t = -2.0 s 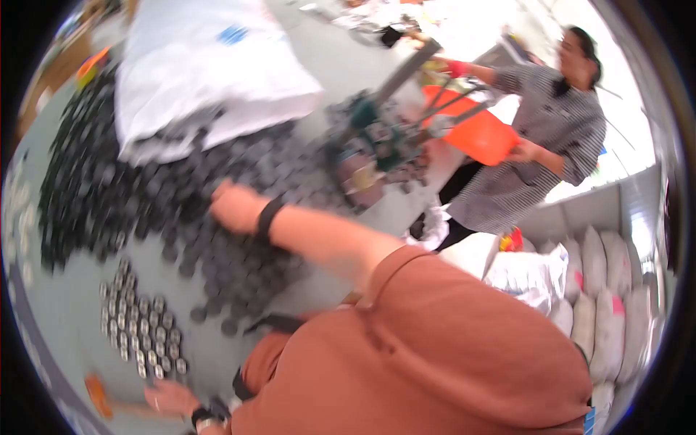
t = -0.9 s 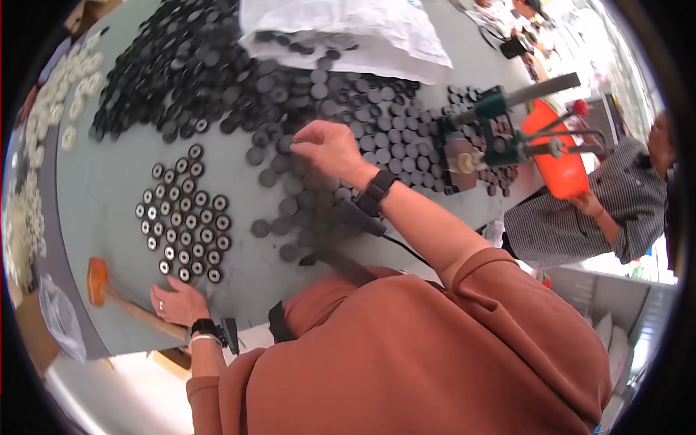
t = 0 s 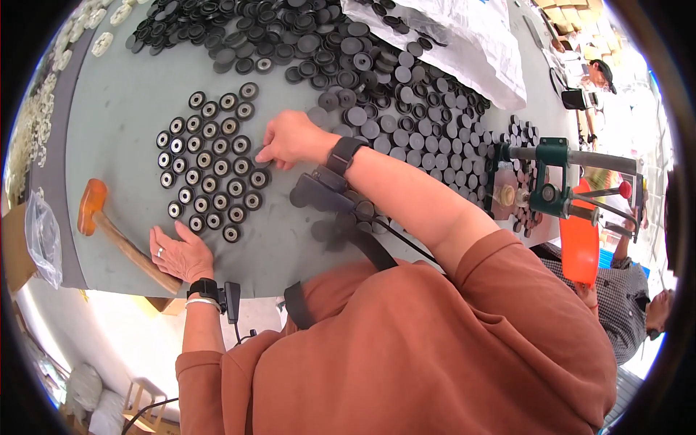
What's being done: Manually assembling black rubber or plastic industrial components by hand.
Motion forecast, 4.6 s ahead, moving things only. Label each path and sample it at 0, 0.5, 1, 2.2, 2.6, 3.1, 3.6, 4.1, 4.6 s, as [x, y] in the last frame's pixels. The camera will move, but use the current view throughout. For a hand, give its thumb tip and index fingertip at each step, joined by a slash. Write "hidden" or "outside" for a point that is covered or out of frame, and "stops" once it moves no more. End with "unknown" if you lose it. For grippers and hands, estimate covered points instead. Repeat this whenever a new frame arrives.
round black cap: [262, 153] [277, 154] [287, 169] stops
round black cap: hidden hidden [317, 96] [292, 124] [292, 124] hidden hidden hidden hidden
round black cap: hidden hidden hidden hidden hidden [286, 116] [270, 133] [269, 129] [300, 114]
right hand: [262, 161]/[271, 152] [276, 173]/[270, 161] [318, 100]/[313, 92] [287, 95]/[289, 94] [307, 112]/[299, 103] [294, 122]/[289, 114] [269, 129]/[269, 117] [268, 131]/[271, 115] [331, 91]/[338, 85]

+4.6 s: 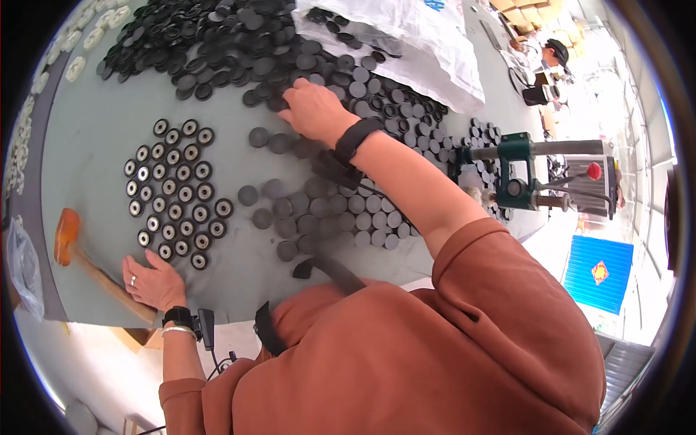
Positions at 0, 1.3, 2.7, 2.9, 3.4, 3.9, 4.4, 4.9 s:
round black cap: hidden hidden hidden [159, 111] [174, 131] [170, 131] [171, 133] [185, 132]
right hand: [287, 112]/[294, 105] [213, 149]/[213, 139] [151, 136]/[149, 131] [181, 110]/[177, 105] [204, 139]/[200, 132] [205, 140]/[200, 133] [195, 133]/[184, 126] [203, 144]/[187, 135]

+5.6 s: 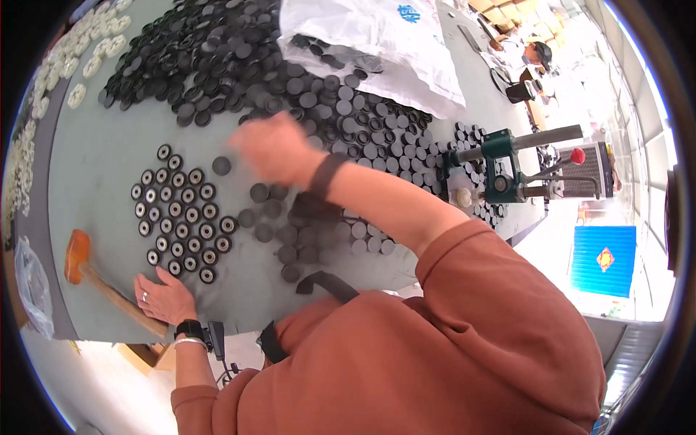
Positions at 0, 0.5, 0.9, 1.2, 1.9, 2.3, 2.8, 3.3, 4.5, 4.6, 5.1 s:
round black cap: hidden [235, 169] [203, 191] [215, 198] [247, 217] stops
round black cap: hidden hidden hidden hidden hidden [318, 74] [195, 172] hidden [262, 171] stops
right hand: [261, 156]/[245, 145] [244, 165]/[243, 156] [216, 189]/[210, 183] [225, 204]/[217, 195] [297, 132]/[295, 124] [318, 83]/[319, 78] [209, 180]/[201, 177] [210, 200]/[209, 195] [287, 128]/[291, 112] [287, 119]/[289, 107] [240, 130]/[238, 127]

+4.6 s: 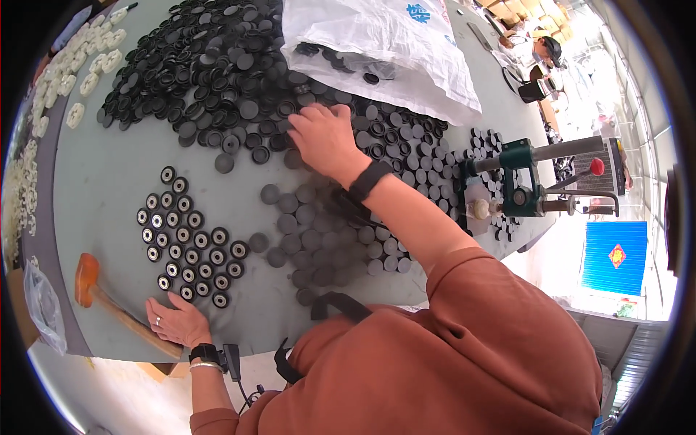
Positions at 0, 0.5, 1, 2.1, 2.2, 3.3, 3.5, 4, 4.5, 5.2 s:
round black cap: hidden [220, 134] [217, 229] [221, 230] [220, 230] hidden hidden hidden hidden hidden
round black cap: hidden hidden hidden hidden hidden hidden [274, 73] [238, 248] [240, 247] [276, 258]
right hand: [292, 137]/[293, 123] [244, 149]/[241, 146] [219, 233]/[216, 225] [221, 237]/[237, 226] [221, 237]/[238, 226] [259, 96]/[267, 82] [273, 80]/[269, 71] [240, 248]/[234, 237] [242, 247]/[248, 230] [275, 133]/[271, 127]

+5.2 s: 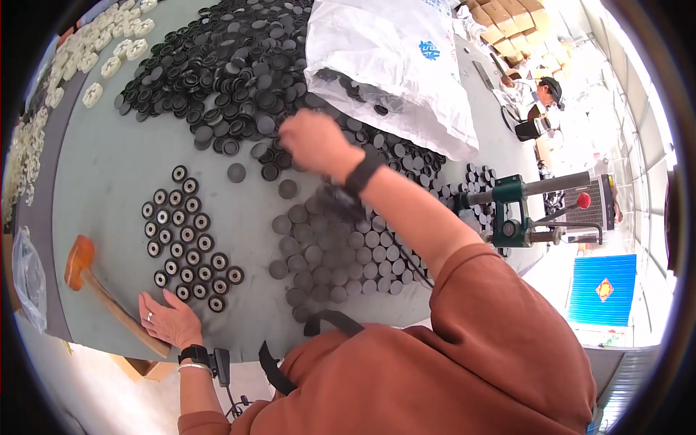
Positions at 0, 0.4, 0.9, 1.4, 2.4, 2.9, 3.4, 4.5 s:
round black cap: hidden hidden [237, 272] [238, 270] [273, 240] [273, 240] hidden hidden
round black cap: hidden hidden hidden hidden hidden [287, 84] [218, 258] [254, 251]
right hand: [290, 149]/[287, 143] [297, 105]/[292, 97] [239, 275]/[240, 262] [239, 275]/[253, 257] [286, 87]/[283, 84] [287, 90]/[289, 77] [231, 261]/[221, 255] [292, 217]/[296, 213]

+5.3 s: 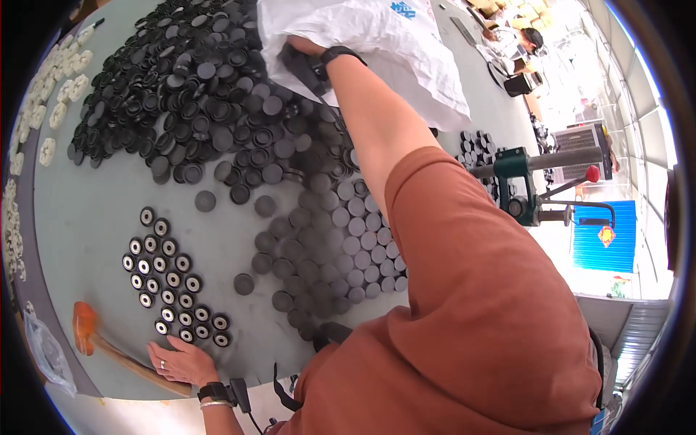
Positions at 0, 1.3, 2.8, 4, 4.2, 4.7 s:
round black cap: hidden hidden [241, 191] [165, 220] [167, 229] [222, 242]
right hand: [275, 33]/[277, 26] [248, 158]/[241, 150] [253, 183]/[242, 179] [166, 222]/[179, 215] [174, 231]/[172, 223] [267, 155]/[262, 147]

